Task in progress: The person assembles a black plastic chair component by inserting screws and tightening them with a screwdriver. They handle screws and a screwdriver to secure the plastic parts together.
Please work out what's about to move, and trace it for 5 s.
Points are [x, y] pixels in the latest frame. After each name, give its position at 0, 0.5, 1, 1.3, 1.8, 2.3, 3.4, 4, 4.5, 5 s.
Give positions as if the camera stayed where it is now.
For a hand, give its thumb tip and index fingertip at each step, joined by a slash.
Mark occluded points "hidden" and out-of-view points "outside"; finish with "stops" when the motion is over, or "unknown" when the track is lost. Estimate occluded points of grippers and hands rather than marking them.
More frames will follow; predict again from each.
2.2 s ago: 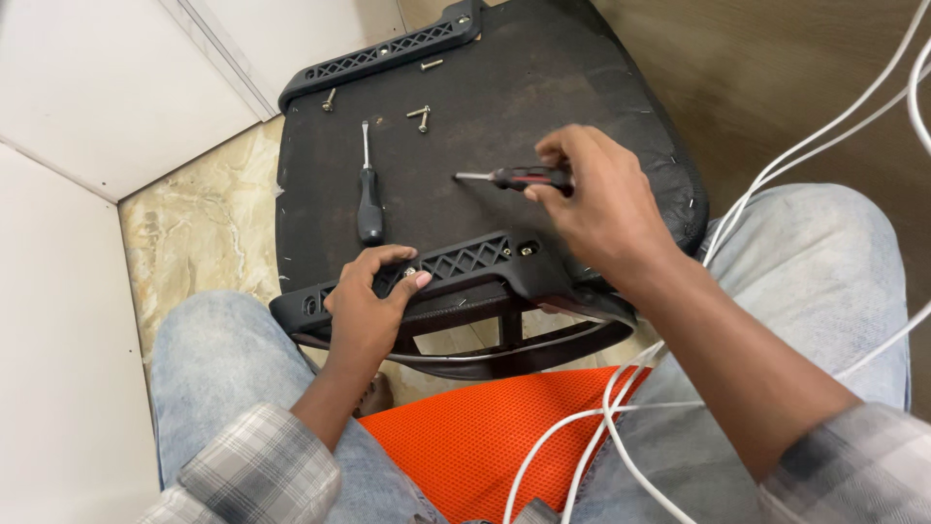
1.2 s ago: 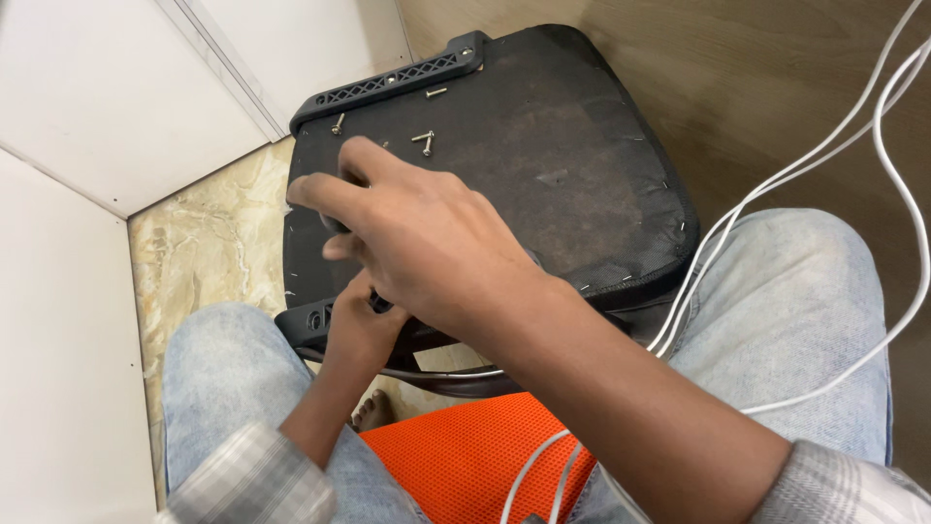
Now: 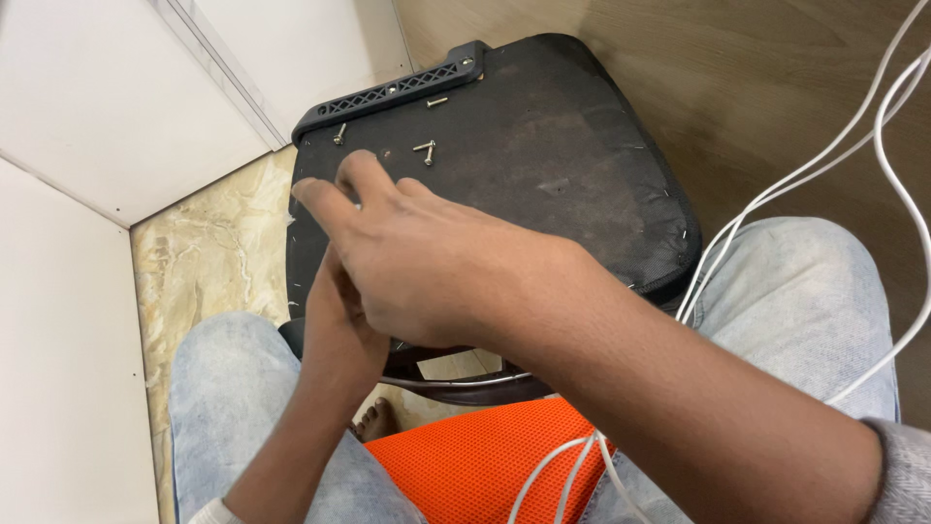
black and red screwdriver with silver cap: hidden [340, 260] [341, 244] [341, 227] [327, 249] [371, 212] [329, 219] [339, 227] [330, 214] [322, 231]
left hand: [401, 281]/[389, 244] [395, 270]/[387, 241] [382, 274]/[373, 240] [368, 276]/[351, 225] [358, 271]/[362, 252] [380, 300]/[363, 245] [345, 281]/[321, 245] [353, 276]/[343, 243] [343, 280]/[328, 238] [365, 264]/[332, 234]
right hand: [385, 282]/[320, 195] [348, 262]/[349, 225] [381, 250]/[339, 189] [367, 254]/[308, 214] [337, 265]/[295, 204] [383, 252]/[322, 174] [332, 268]/[271, 217] [354, 275]/[285, 204] [331, 271]/[283, 223] [338, 291]/[273, 210]

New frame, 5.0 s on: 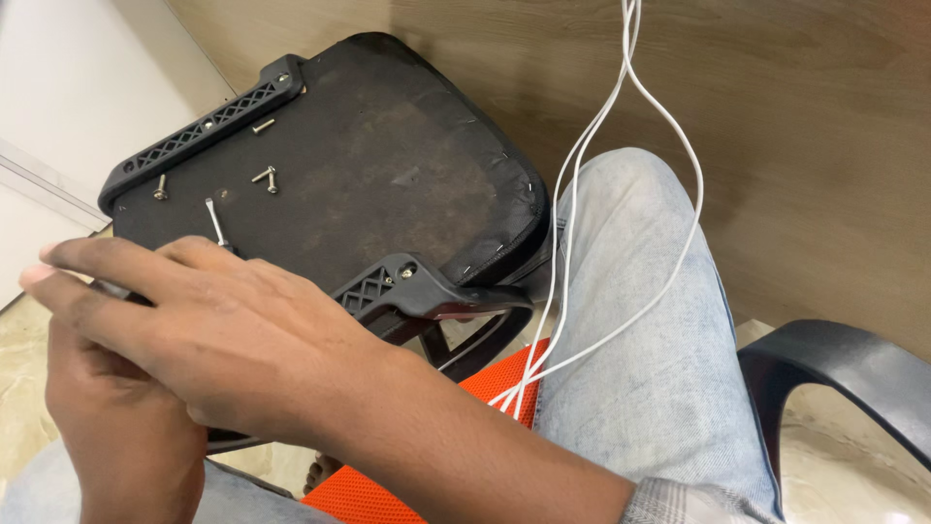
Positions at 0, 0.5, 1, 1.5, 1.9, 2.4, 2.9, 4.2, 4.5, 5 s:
black and red screwdriver with silver cap: [125, 294] [151, 280] [132, 288] [135, 271] [136, 274] [142, 270] [146, 281] [135, 284] stops
left hand: [201, 314]/[150, 295] [202, 317]/[152, 289] [186, 333]/[172, 316] [182, 330]/[152, 306] [179, 329]/[135, 296] [192, 330]/[168, 304] [191, 317]/[157, 290] [186, 325]/[146, 286] [189, 335]/[172, 293] [190, 317]/[148, 276]
right hand: [161, 351]/[34, 287] [157, 342]/[61, 267] [166, 342]/[48, 293] [164, 324]/[48, 277] [161, 341]/[34, 278] [155, 335]/[26, 267] [185, 330]/[40, 302] [170, 344]/[38, 302] [158, 342]/[40, 284] [188, 346]/[37, 307]

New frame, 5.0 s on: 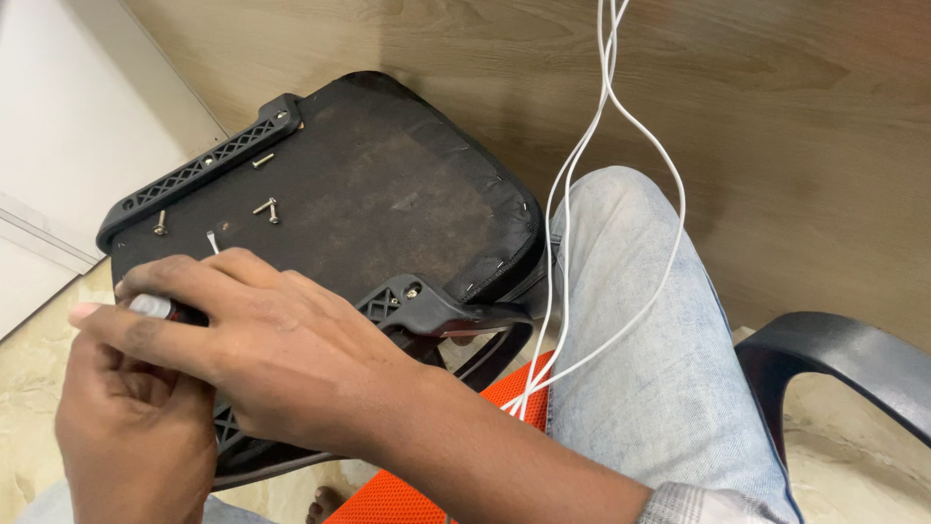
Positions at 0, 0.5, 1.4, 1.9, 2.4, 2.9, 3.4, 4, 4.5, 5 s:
black and red screwdriver with silver cap: [164, 310] [176, 292] [171, 301] [168, 293] [140, 338] [157, 296] [165, 329] [155, 304] [156, 326] [132, 330]
left hand: [206, 340]/[166, 301] [226, 351]/[196, 306] [193, 352]/[182, 317] [205, 355]/[145, 306] [209, 362]/[100, 280] [192, 344]/[58, 284] [234, 359]/[175, 304] [204, 359]/[189, 324] [208, 358]/[206, 338] [208, 364]/[195, 359]
right hand: [210, 366]/[76, 328] [198, 353]/[88, 295] [173, 366]/[93, 300] [195, 358]/[96, 307] [172, 356]/[92, 315] [181, 351]/[86, 313] [177, 358]/[93, 302] [182, 366]/[65, 320] [184, 369]/[75, 346] [189, 380]/[34, 357]

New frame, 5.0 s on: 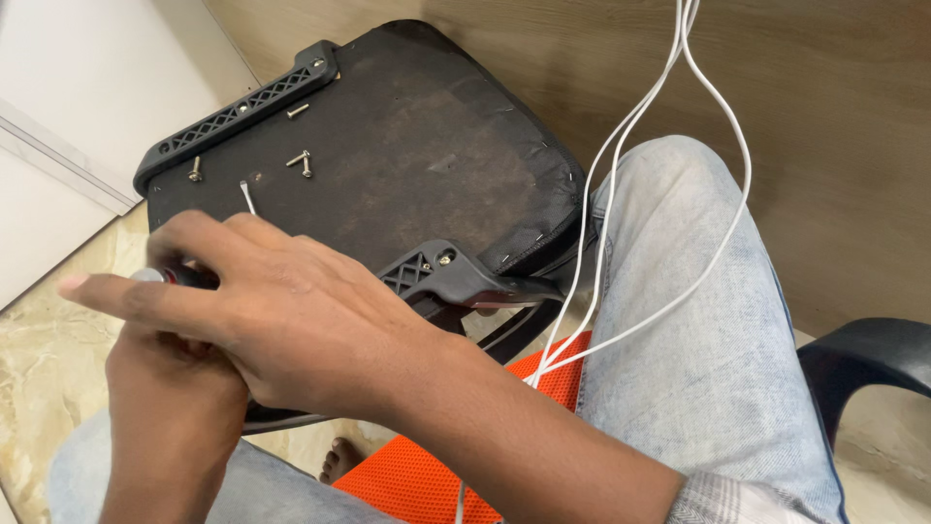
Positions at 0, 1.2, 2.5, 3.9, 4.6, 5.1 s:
black and red screwdriver with silver cap: [167, 278] [185, 260] [181, 250] [201, 236] [197, 246] [200, 289]
left hand: [241, 319]/[227, 312] [254, 326]/[253, 297] [237, 303]/[207, 263] [266, 310]/[234, 254] [255, 305]/[222, 257] [258, 323]/[227, 255]
right hand: [223, 333]/[73, 298] [221, 326]/[74, 269] [227, 302]/[88, 265] [233, 285]/[152, 237] [253, 318]/[91, 256] [213, 300]/[117, 260]

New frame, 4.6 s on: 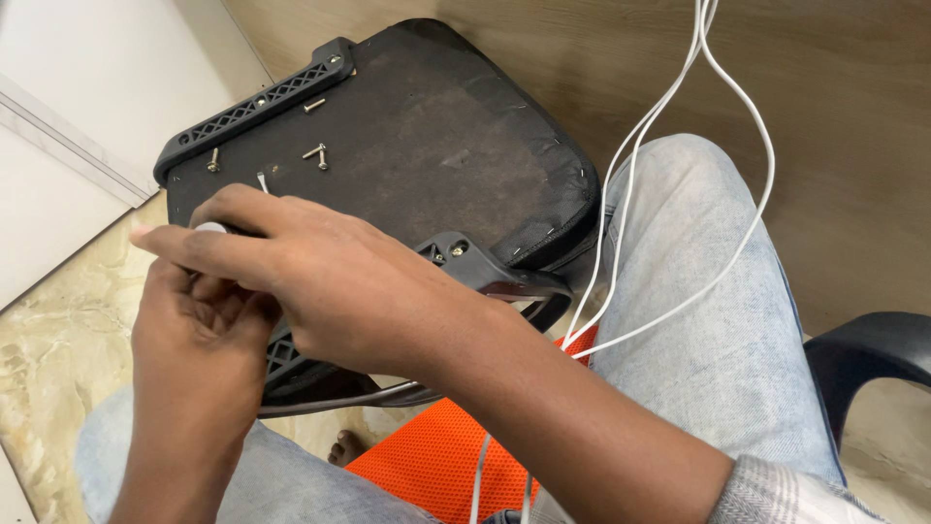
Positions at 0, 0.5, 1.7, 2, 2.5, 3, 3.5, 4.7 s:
black and red screwdriver with silver cap: [220, 233] [221, 275] [216, 242] [223, 239] [211, 248] [216, 250] [209, 265] [219, 246]
left hand: [272, 293]/[241, 245] [275, 311]/[245, 244] [272, 301]/[262, 280] [270, 312]/[267, 288] [273, 306]/[260, 294] [265, 316]/[263, 294] [261, 315]/[253, 306] [263, 299]/[255, 272]
right hand: [273, 304]/[122, 238] [234, 286]/[144, 243] [251, 305]/[120, 256] [268, 293]/[148, 251] [270, 318]/[96, 243] [271, 312]/[123, 236] [243, 318]/[128, 276] [250, 316]/[147, 255]

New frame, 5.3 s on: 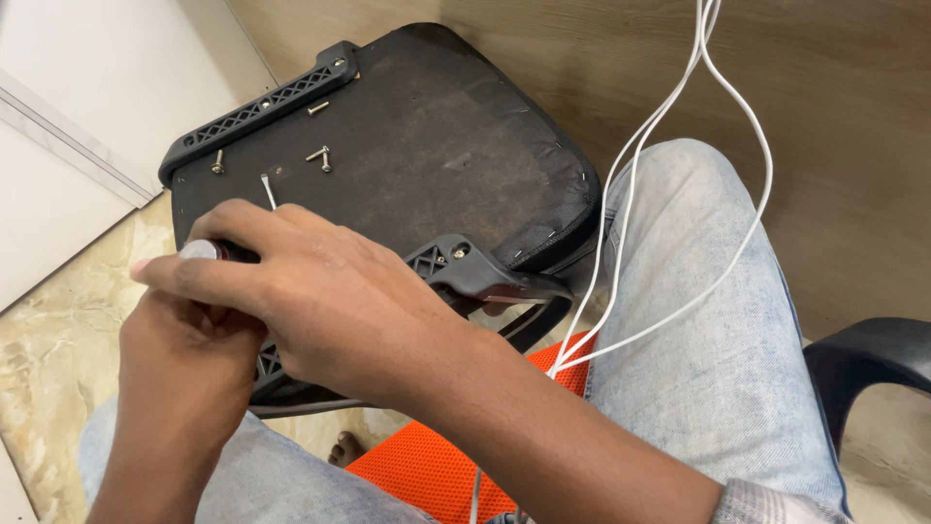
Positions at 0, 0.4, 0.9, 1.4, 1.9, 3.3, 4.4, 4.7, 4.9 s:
black and red screwdriver with silver cap: [212, 255] [224, 240] [197, 282] [245, 248] [232, 255] [243, 243] [241, 231] [241, 241] [250, 240]
left hand: [262, 302]/[250, 284] [263, 289]/[247, 252] [264, 313]/[237, 243] [269, 313]/[244, 249] [270, 302]/[247, 251] [284, 301]/[246, 253] [283, 293]/[264, 248] [283, 295]/[237, 235] [284, 310]/[252, 234]
right hand: [263, 304]/[138, 272] [263, 301]/[144, 249] [228, 303]/[148, 261] [252, 304]/[180, 271] [289, 312]/[153, 253] [278, 297]/[151, 222] [280, 284]/[164, 227] [296, 282]/[161, 258] [268, 293]/[173, 255]

